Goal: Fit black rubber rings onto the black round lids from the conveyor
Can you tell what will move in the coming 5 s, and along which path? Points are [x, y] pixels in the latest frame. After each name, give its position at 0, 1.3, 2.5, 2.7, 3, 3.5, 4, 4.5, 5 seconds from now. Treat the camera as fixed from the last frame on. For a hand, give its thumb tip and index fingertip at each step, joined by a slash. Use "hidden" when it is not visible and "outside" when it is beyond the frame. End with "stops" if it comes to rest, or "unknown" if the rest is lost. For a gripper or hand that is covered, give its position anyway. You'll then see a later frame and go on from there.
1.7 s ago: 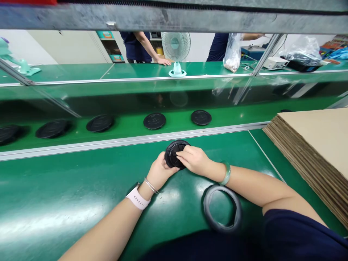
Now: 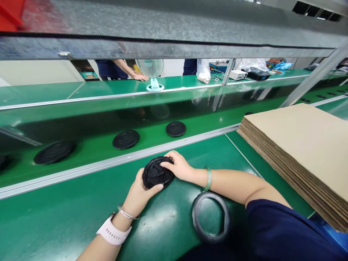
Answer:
black rubber ring: [158, 173] [157, 176] [160, 131] stops
black round lid: [158, 173] [157, 176] [160, 131] stops
black rubber ring: [211, 217] [211, 217] [211, 217] [211, 217] [211, 217] [211, 217] [211, 217] [211, 217] [177, 180]
left hand: [162, 184]/[152, 168] [157, 176]/[153, 171] [157, 175]/[156, 171] [158, 176]/[157, 172] [159, 177]/[157, 175] [160, 179]/[159, 177] [160, 180]/[159, 178] [169, 196]/[173, 186] [173, 200]/[176, 191]
right hand: [161, 164]/[164, 161] [159, 177]/[162, 165] [179, 146]/[176, 132] [182, 142]/[180, 129] [182, 143]/[181, 131] [183, 143]/[180, 133] stops

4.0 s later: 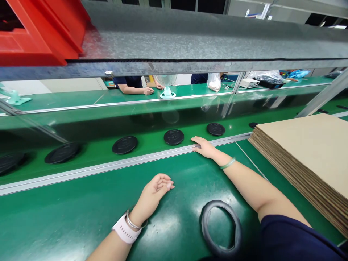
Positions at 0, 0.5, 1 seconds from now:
black rubber ring: [221, 228] [221, 228] [187, 185]
left hand: [171, 183]/[170, 181] [180, 200]/[184, 191] [182, 205]/[186, 196]

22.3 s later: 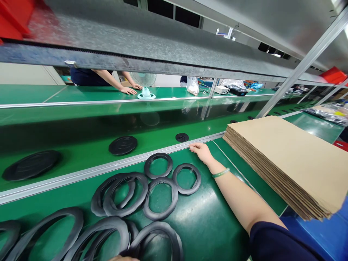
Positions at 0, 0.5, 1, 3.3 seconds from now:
black round lid: [182, 137] [182, 137] [182, 137] [174, 138]
right hand: [190, 148]/[189, 146] [190, 148]/[189, 146] [190, 148]/[190, 146] [175, 138]/[174, 138]

